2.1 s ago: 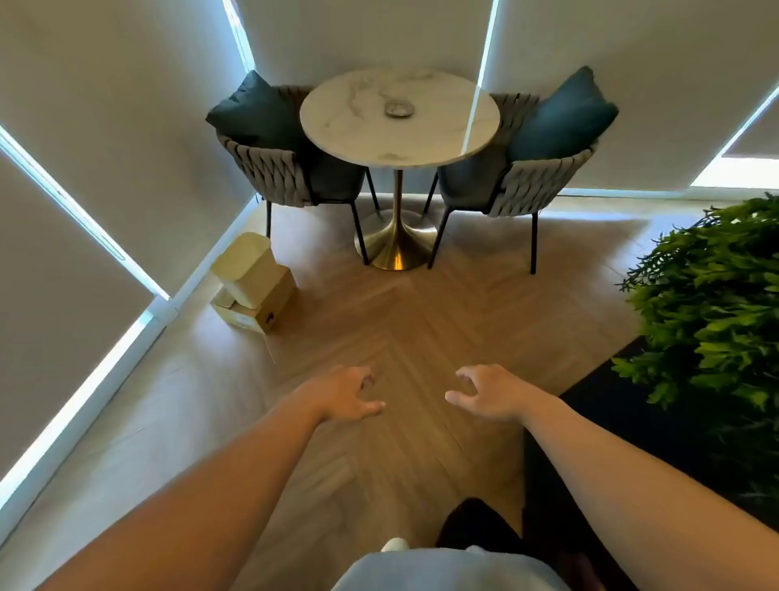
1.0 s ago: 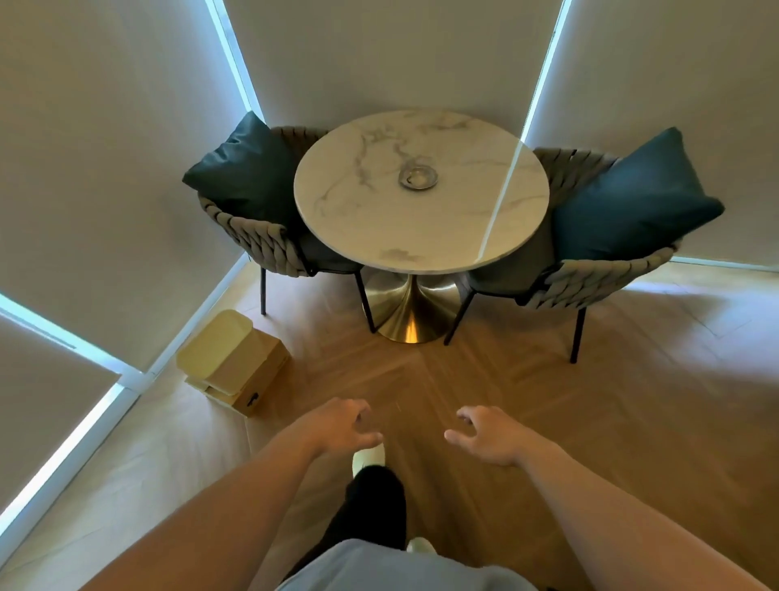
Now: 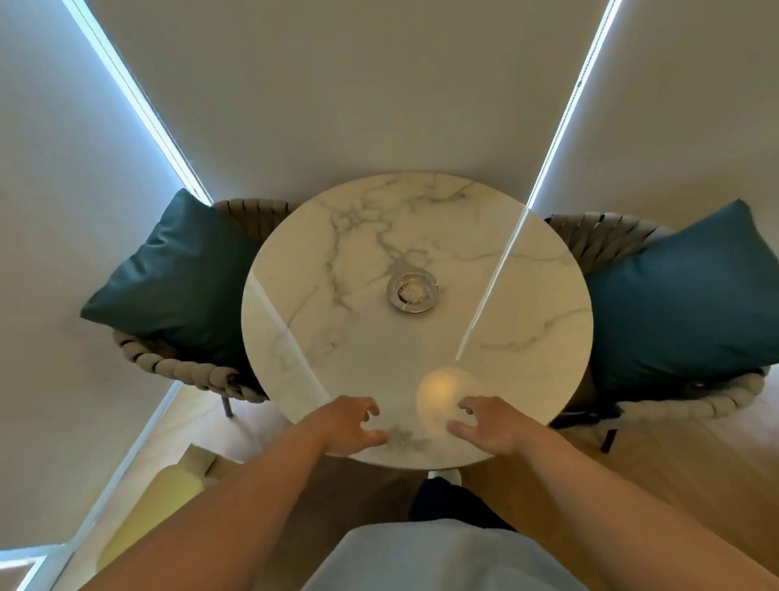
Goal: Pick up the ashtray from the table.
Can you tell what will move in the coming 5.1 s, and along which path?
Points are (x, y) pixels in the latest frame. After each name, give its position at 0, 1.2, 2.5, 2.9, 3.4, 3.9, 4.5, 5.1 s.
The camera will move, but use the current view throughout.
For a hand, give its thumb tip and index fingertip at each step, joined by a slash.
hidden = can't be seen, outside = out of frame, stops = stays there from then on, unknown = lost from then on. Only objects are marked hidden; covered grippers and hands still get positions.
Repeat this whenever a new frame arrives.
round metal ashtray: (413, 291) (413, 291) (413, 290) (412, 290) (412, 292) (410, 313) (415, 353) (414, 360)
left hand: (391, 434)/(379, 413) (392, 317)/(377, 284) (407, 310)/(395, 276) (409, 308)/(395, 277) (407, 311)/(393, 283) (405, 339)/(390, 305) (412, 376)/(393, 345) (416, 388)/(391, 353)
right hand: (446, 421)/(459, 399) (431, 318)/(444, 288) (424, 315)/(434, 272) (421, 313)/(431, 275) (421, 316)/(430, 279) (423, 342)/(429, 302) (431, 385)/(434, 330) (436, 388)/(428, 333)

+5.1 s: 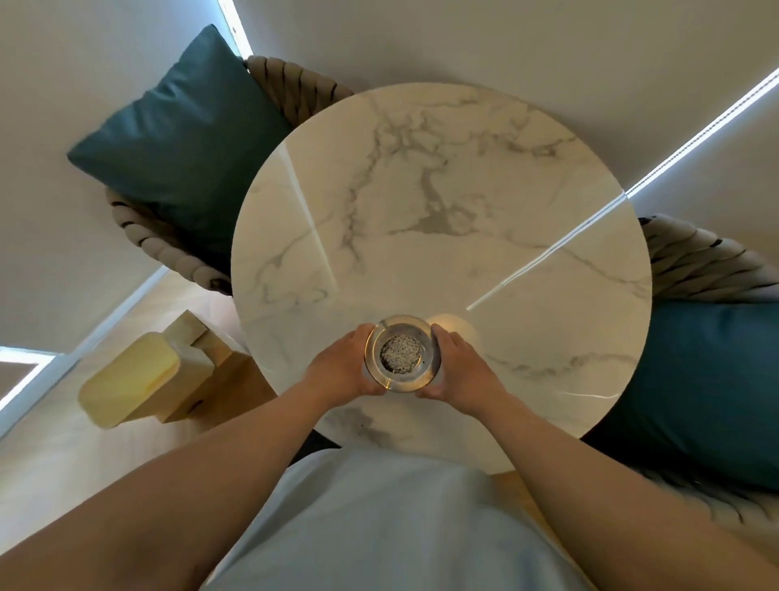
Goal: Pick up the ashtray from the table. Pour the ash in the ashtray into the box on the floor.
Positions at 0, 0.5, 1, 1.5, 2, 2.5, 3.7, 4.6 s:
round metal ashtray: (402, 353) (313, 358) (125, 434) (27, 464) (16, 405) (72, 381) (112, 369) (120, 384)
left hand: (390, 389)/(379, 336) (313, 401)/(290, 343) (141, 476)/(103, 422) (46, 501)/(10, 455) (41, 437)/outside (67, 416)/(35, 381) (128, 411)/(82, 383) (129, 410)/(84, 384)
right hand: (413, 396)/(431, 327) (336, 396)/(336, 322) (158, 465)/(147, 387) (75, 485)/(51, 422) (34, 404)/(27, 374) (97, 359)/(98, 358) (135, 357)/(125, 358) (143, 377)/(138, 375)

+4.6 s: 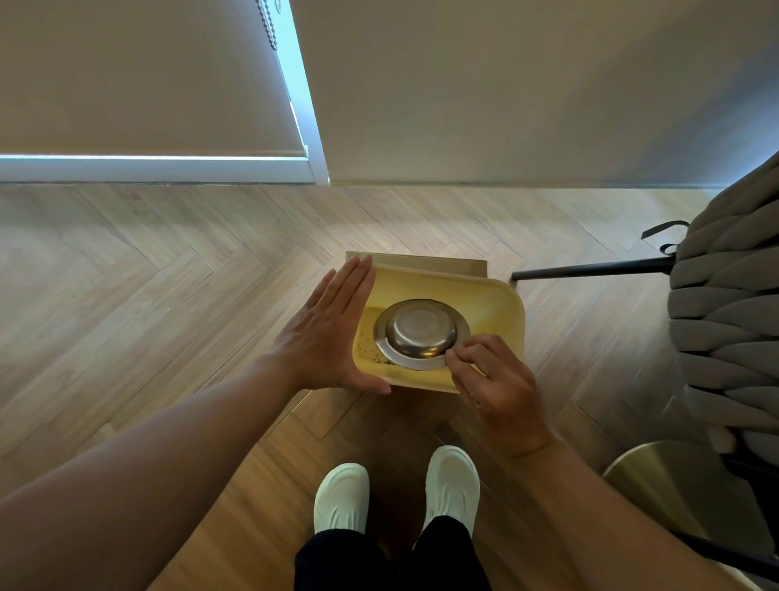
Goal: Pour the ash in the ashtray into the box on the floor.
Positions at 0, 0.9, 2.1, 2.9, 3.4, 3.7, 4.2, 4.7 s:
round metal ashtray: (421, 333) (424, 331) (453, 319) (442, 329) (437, 331) (433, 338) (444, 336) (473, 356)
left hand: (393, 388)/(369, 268) (393, 388)/(370, 268) (407, 379)/(380, 278) (430, 380)/(405, 283) (424, 377)/(400, 288) (421, 384)/(399, 291) (434, 388)/(410, 291) (456, 445)/(421, 294)
right hand: (457, 358)/(455, 347) (459, 352)/(458, 345) (492, 340)/(495, 325) (485, 343)/(482, 334) (459, 370)/(465, 291) (456, 385)/(460, 314) (468, 385)/(472, 305) (507, 430)/(511, 317)

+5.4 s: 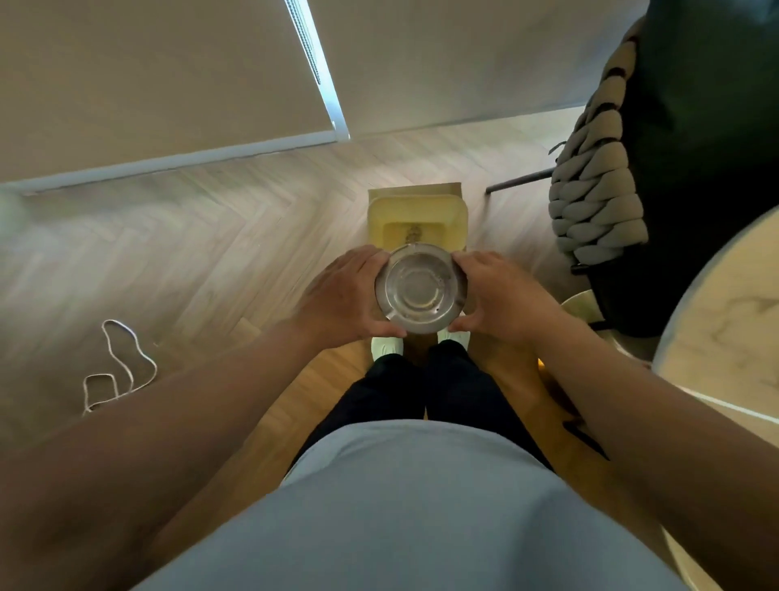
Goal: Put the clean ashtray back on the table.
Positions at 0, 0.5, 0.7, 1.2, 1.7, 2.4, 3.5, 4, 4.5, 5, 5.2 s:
round metal ashtray: (421, 288) (418, 320) (431, 334) (559, 448) outside outside outside outside stops
left hand: (407, 338)/(386, 256) (398, 371)/(387, 275) (404, 383)/(404, 285) (503, 472)/(560, 387) outside/(652, 576) (696, 589)/outside outside outside outside outside outside
right hand: (442, 330)/(443, 258) (438, 367)/(459, 279) (446, 383)/(474, 300) (534, 489)/(615, 435) outside outside outside outside outside outside outside

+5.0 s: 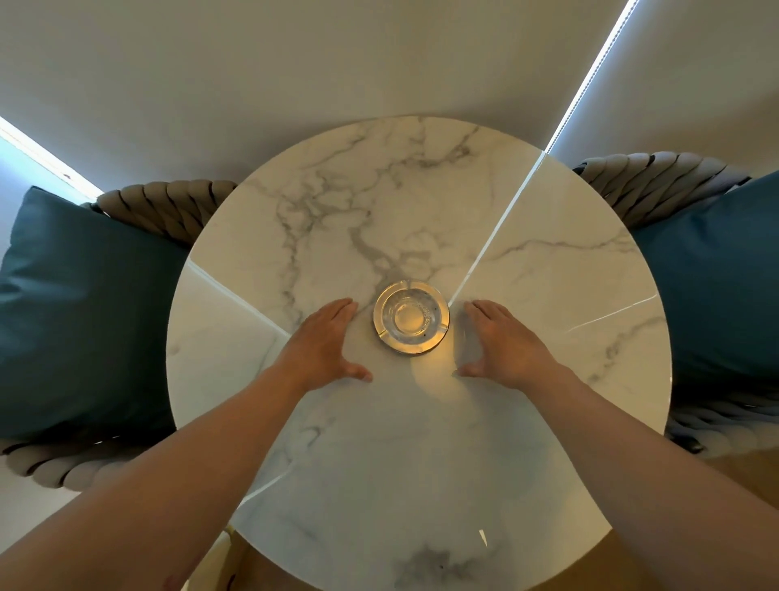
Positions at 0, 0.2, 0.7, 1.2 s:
left hand: (374, 378)/(352, 301) (366, 400)/(341, 325) (391, 362)/(371, 296) (398, 360)/(379, 302)
right hand: (454, 373)/(467, 301) (457, 395)/(471, 321) (435, 367)/(448, 301) (433, 372)/(446, 315)

